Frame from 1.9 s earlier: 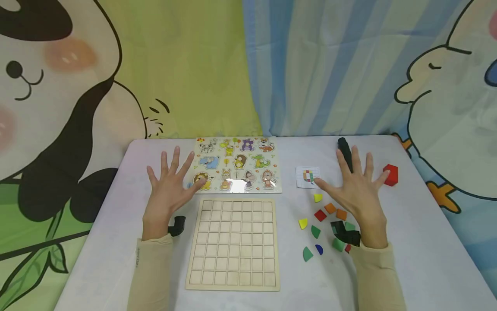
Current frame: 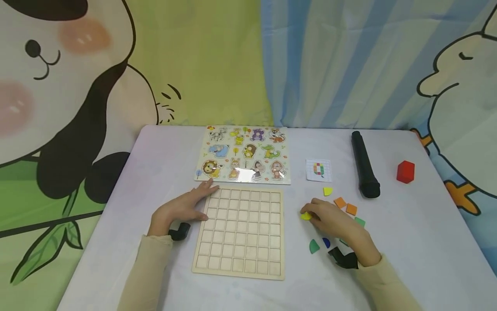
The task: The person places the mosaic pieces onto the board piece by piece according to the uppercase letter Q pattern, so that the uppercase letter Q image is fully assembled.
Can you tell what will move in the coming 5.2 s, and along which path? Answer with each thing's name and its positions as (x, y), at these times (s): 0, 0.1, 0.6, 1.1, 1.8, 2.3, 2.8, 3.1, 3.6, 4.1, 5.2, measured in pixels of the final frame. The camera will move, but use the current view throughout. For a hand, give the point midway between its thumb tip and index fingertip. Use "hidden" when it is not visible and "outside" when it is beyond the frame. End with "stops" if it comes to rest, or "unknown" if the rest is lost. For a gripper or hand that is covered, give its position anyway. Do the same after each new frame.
yellow quarter-circle tile: (306, 216) (304, 214) (306, 210) (306, 211) (307, 210) (287, 199) (249, 201) (236, 203) stops
right hand: (305, 218) (304, 217) (306, 219) (303, 215) (306, 214) (286, 204) (248, 203) (235, 206) stops

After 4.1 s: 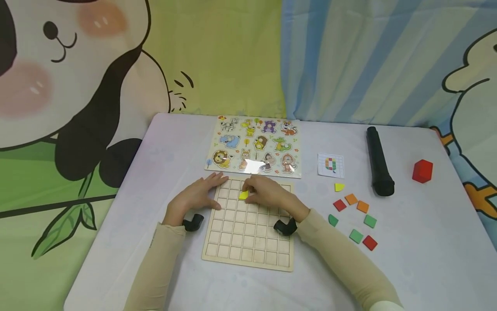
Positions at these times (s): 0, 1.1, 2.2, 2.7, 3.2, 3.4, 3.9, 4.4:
red square tile: (339, 205) (339, 205) (339, 205) (340, 204) (338, 204) (335, 203) (310, 199) (271, 198)
right hand: (241, 197) (243, 196) (332, 195) (338, 208) (337, 209) (334, 207) (310, 203) (272, 201)

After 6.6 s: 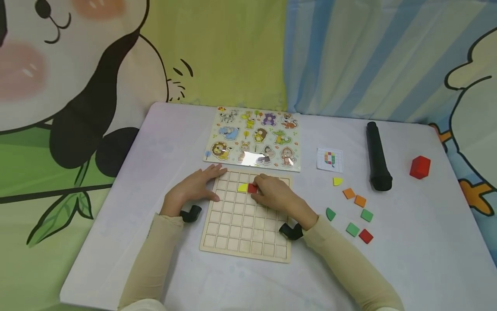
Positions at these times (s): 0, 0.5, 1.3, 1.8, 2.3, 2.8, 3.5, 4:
yellow quarter-circle tile: (337, 181) (337, 181) (337, 181) (336, 182) (337, 181) (336, 180) (336, 181) (325, 181)
right hand: (251, 193) (252, 191) (295, 184) (331, 185) (335, 184) (336, 181) (334, 184) (324, 184)

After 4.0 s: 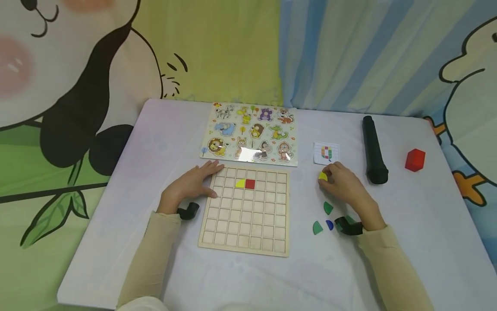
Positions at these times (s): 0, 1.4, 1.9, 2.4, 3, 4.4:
yellow quarter-circle tile: (322, 176) (268, 183) (261, 184) stops
right hand: (321, 179) (265, 185) (257, 186) (256, 187) (256, 188) (279, 183)

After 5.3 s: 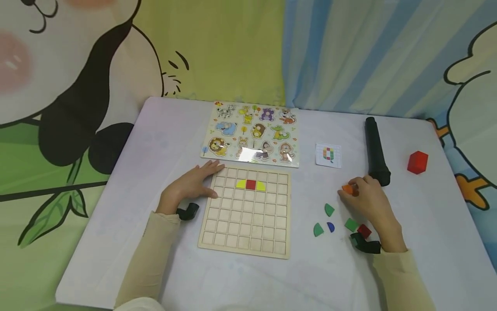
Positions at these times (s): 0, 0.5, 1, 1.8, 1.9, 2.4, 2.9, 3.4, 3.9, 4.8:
orange square tile: (347, 189) (347, 191) (335, 189) (303, 185) (299, 185) (278, 188) (258, 191) (242, 193) (238, 193) (238, 193)
right hand: (344, 192) (348, 196) (336, 193) (303, 189) (299, 189) (277, 191) (259, 193) (242, 194) stops

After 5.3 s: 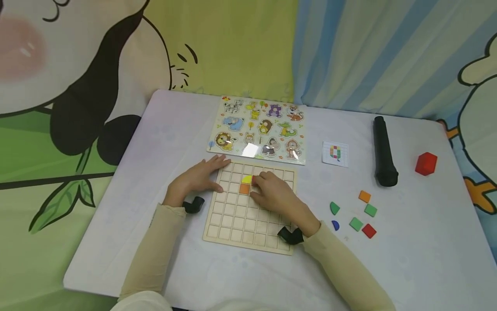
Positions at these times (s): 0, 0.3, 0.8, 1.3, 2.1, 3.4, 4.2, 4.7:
orange square tile: (364, 196) (364, 196) (364, 196) (364, 196) (365, 195) (344, 191) (306, 193) (285, 194)
right hand: (250, 191) (260, 193) (289, 196) (328, 198) (364, 199) (343, 196) (307, 197) (285, 197)

